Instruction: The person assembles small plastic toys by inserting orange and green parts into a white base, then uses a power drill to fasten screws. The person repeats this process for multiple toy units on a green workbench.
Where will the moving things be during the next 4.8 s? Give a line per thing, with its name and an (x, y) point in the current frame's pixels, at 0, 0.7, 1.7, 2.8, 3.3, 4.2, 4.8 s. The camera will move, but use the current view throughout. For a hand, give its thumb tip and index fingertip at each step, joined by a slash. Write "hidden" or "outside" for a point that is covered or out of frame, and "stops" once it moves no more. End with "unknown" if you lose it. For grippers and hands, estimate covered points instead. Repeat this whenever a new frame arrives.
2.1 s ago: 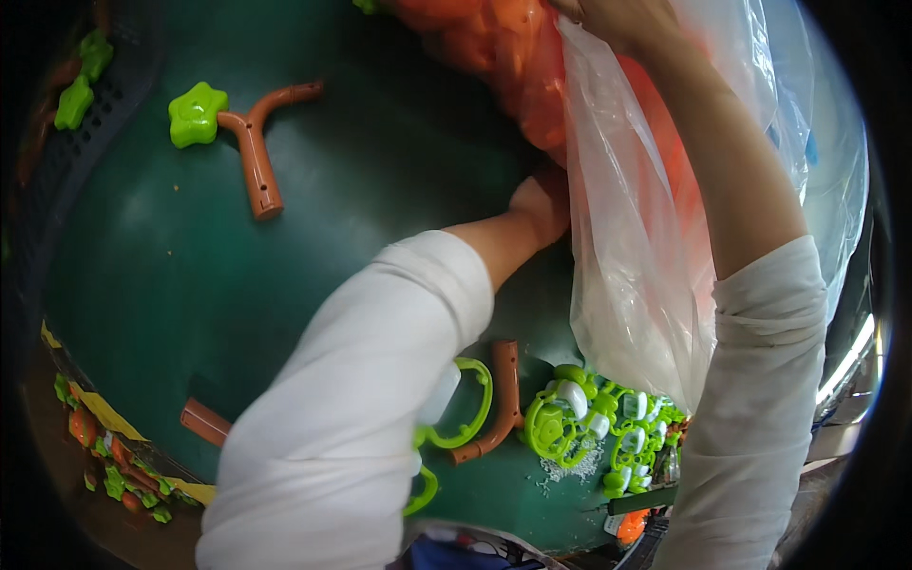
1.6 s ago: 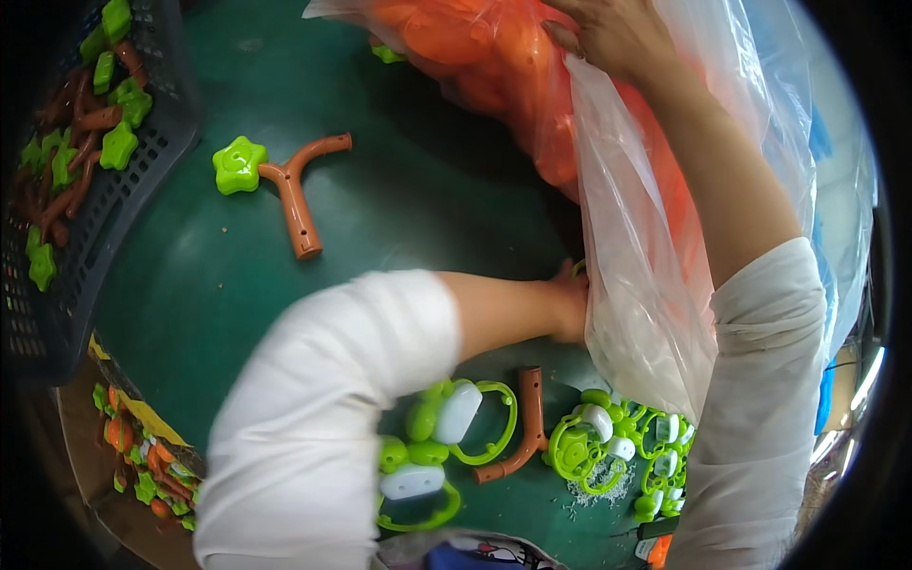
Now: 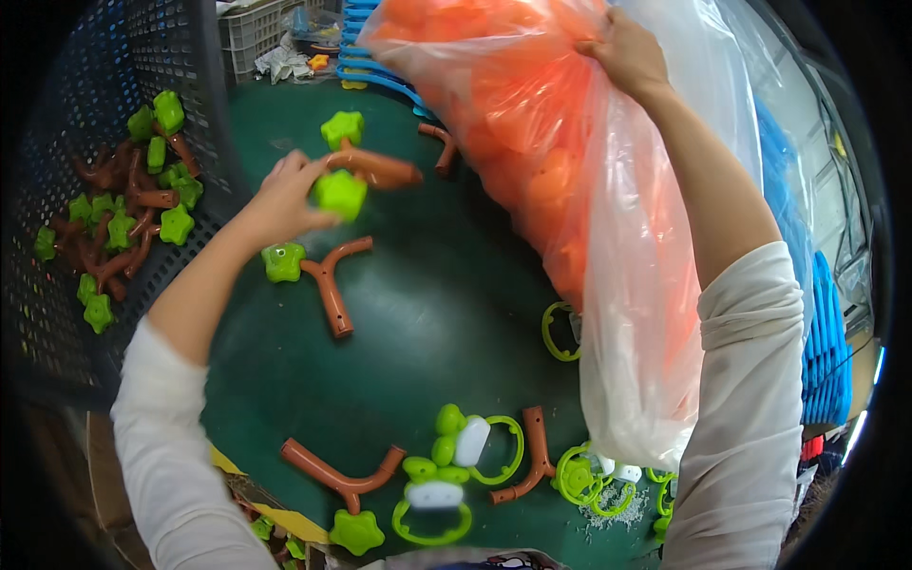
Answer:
clear plastic bag of orange shells: (606, 185) (620, 191) (596, 348) (542, 162) (615, 232) (633, 251) (617, 259)
brown branch with green star: (353, 165) (273, 362) stops
brown branch with green star: (447, 141) (445, 141) (331, 301) stops
left hand: (325, 225)/(327, 171) (456, 166)/(450, 152) (246, 347)/(245, 289) (337, 136)/(344, 134) (665, 377)/(709, 304) (709, 204)/(726, 221) (706, 254)/(726, 230)
right hand: (574, 42)/(598, 20) (654, 23)/(675, 22) (456, 377)/(487, 310) (591, 243)/(606, 216) (575, 344)/(585, 313) (641, 347)/(629, 335) (668, 276)/(700, 273)

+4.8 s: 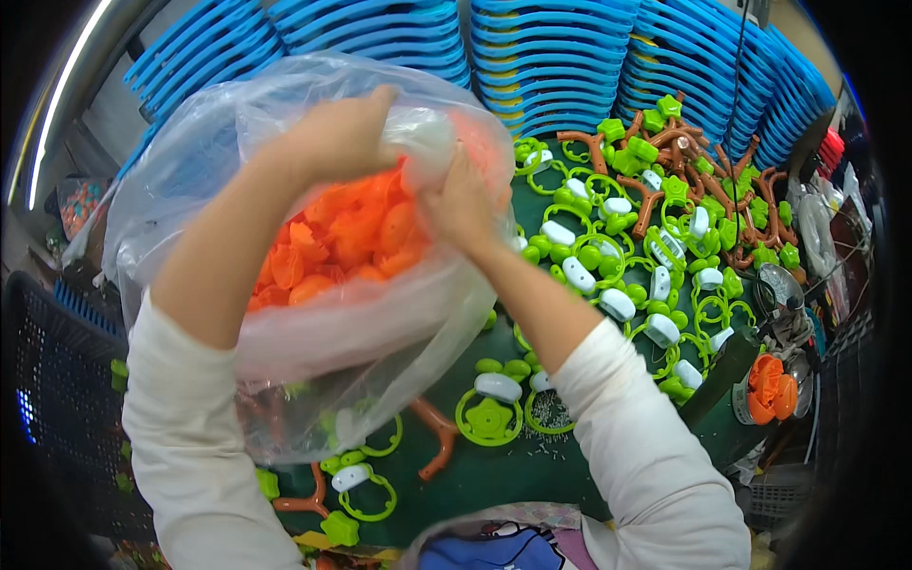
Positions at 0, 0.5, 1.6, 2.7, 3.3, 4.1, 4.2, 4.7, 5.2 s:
clear plastic bag of orange shells: (321, 242) (252, 205) (302, 245) (217, 288) (273, 273) (263, 337) (272, 451) stops
orange half shell: hidden hidden (388, 187) (574, 505) (574, 505) (574, 505) (574, 505) (566, 495) (412, 342)
left hand: (380, 154)/(387, 109) (203, 271)/(201, 258) (266, 316)/(243, 272) (223, 251)/(232, 237) (213, 339)/(227, 336) (212, 355)/(201, 360) (216, 376)/(201, 369) (382, 541)/(375, 531) (349, 531)/(339, 518)
right hand: (424, 182)/(463, 141) (406, 20)/(408, 5) (390, 195)/(390, 168) (331, 357)/(330, 348) (370, 312)/(364, 288) (369, 343)/(360, 317) (384, 390)/(369, 357) (583, 519)/(545, 505) (402, 488)/(378, 481)

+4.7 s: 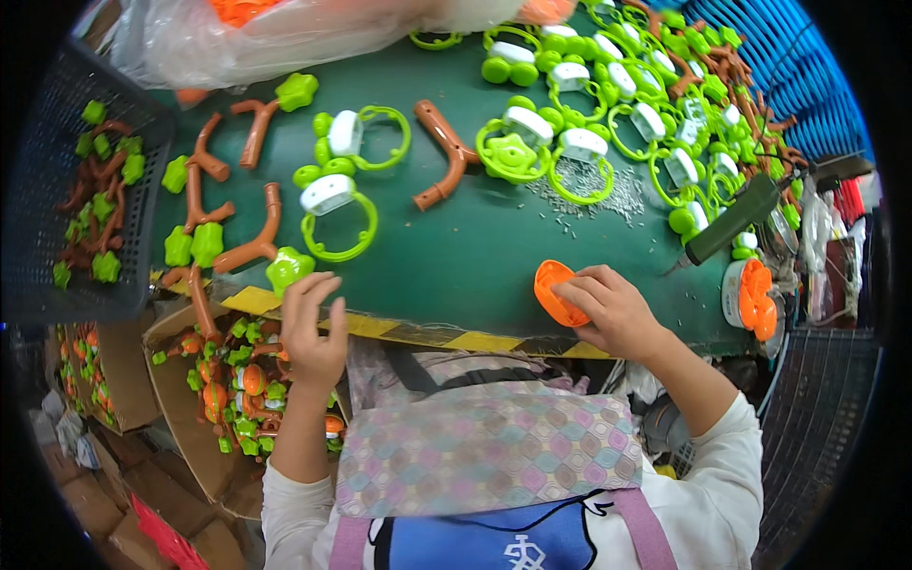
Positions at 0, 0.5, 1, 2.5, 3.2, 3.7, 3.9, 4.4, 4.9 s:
brown branch with green star: (264, 247) (264, 247) (272, 248) (342, 295) (341, 296) (342, 294) (341, 293) (353, 291) (355, 281)
brown branch with green star: (457, 155) (457, 155) (457, 155) (457, 155) (594, 132) (528, 281) (533, 281) (519, 277) (531, 248)
green ring with white base: (333, 211) (333, 211) (363, 241) (423, 254) (417, 250) (413, 246) (413, 244) (426, 255) (444, 247)
orange half shell: (561, 292) (448, 68) stops
green ring with white base: (516, 141) (516, 141) (516, 141) (516, 141) (529, 149) (539, 157) stops
left hand: (335, 300)/(333, 280) (298, 282)/(292, 258) (259, 264)/(259, 231) (420, 317)/(424, 285) (427, 310)/(431, 294) (428, 307)/(426, 294) (427, 307)/(423, 294) (436, 326)/(438, 309) (433, 306)/(442, 290)
right hand: (570, 334)/(546, 285) (381, 226)/(360, 202) (397, 305)/(387, 284) (432, 292)/(434, 275) (586, 95)/(562, 65) (495, 286)/(470, 266) (495, 283)/(472, 259) (482, 264)/(483, 254) (471, 84)/(455, 71)

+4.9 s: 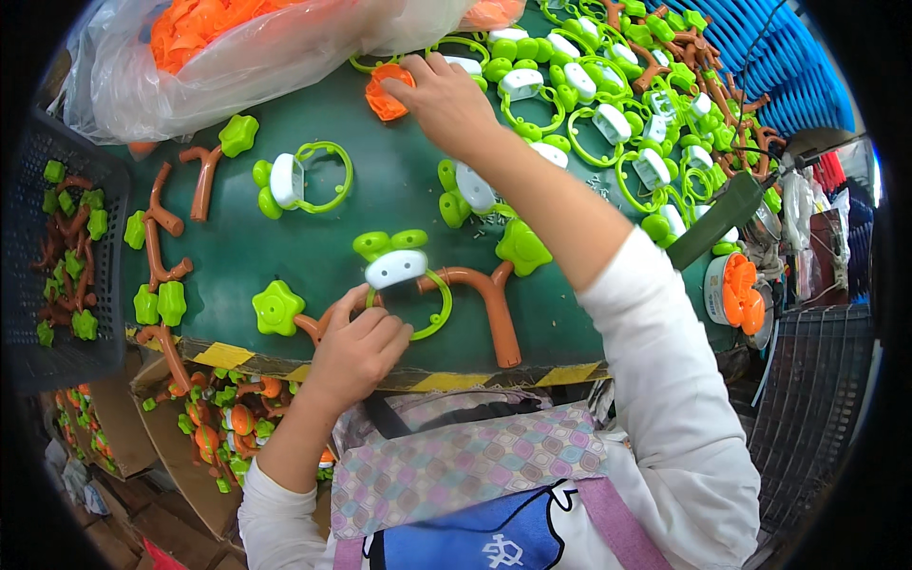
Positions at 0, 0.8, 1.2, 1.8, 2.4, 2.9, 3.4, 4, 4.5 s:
brown branch with green star: (318, 328) (322, 327) (316, 322) (299, 317) (277, 298) (287, 298) (279, 298) (273, 298) (277, 285)
brown branch with green star: (492, 286) (492, 286) (492, 286) (497, 318) (472, 343) (464, 327) (453, 313) (442, 304) (447, 331)
green ring with white base: (403, 285) (403, 283) (401, 277) (388, 300) (385, 323) (367, 306) (366, 288) (357, 290) (356, 264)
orange half shell: (389, 91) (421, 390) (417, 376) (390, 320) (387, 326) (373, 319) (367, 309) (359, 314) (356, 310)
left hand: (398, 347)/(405, 331) (400, 360)/(419, 340) (385, 339)/(391, 322) (379, 338)/(394, 303) (365, 330)/(362, 289) (341, 324)/(355, 295) (344, 323)/(343, 293) (338, 322)/(331, 290) (337, 310)/(337, 275)
right hand: (418, 105)/(399, 93) (476, 393)/(456, 380) (451, 394)/(452, 384) (453, 349)/(434, 328) (301, 294)/(312, 275) (342, 305)/(318, 280) (431, 312)/(456, 301) outside (390, 308)/(363, 210)

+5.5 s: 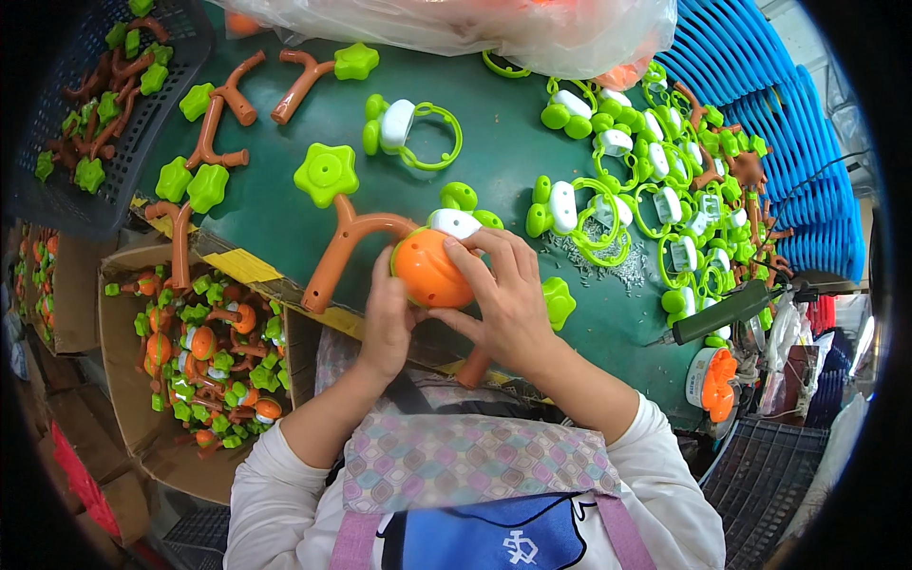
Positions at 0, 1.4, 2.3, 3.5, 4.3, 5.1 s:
brown branch with green star: (351, 228) (443, 212) (458, 219) (496, 230) (479, 219) (479, 213)
brown branch with green star: (484, 353) (491, 374) (496, 379) (516, 397) (498, 377) (490, 372)
green ring with white base: (449, 232) (491, 285) (506, 304) (546, 334) (518, 292) (513, 285)
orange half shell: (435, 268) (472, 297) (478, 301) (512, 332) (488, 298) (483, 288)
left hand: (403, 270)/(415, 239) (487, 284)/(475, 256) (496, 291)/(482, 256) (534, 355)/(511, 283) (495, 286)/(482, 256) (504, 285)/(482, 252)
right hand: (442, 314)/(451, 247) (499, 329)/(466, 260) (492, 323)/(476, 264) (511, 273)/(525, 241) (525, 333)/(538, 274) (572, 301)/(579, 289)

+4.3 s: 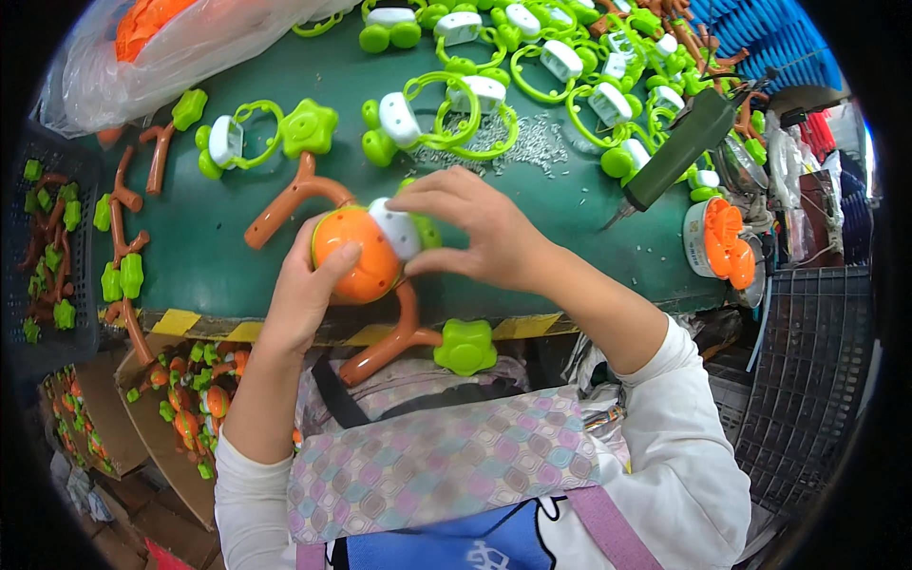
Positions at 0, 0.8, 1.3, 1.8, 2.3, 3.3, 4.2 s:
green ring with white base: (388, 235) (389, 228) (386, 225) (388, 215) (387, 231) (384, 230) (379, 236)
dark green electric screwdriver: (680, 150) (680, 150) (680, 150) (680, 150) (684, 154) (593, 193) (546, 142)
left hand: (355, 241)/(352, 215) (362, 235)/(351, 211) (355, 236)/(340, 205) (361, 239)/(342, 206) (363, 252)/(339, 212) (361, 251)/(339, 216) (354, 258)/(331, 222)
right hand: (414, 275)/(386, 207) (481, 215)/(479, 198) (468, 222)/(472, 210) (382, 278)/(403, 258) (703, 159)/(679, 149) (686, 236)/(562, 94) (575, 124)/(508, 106)

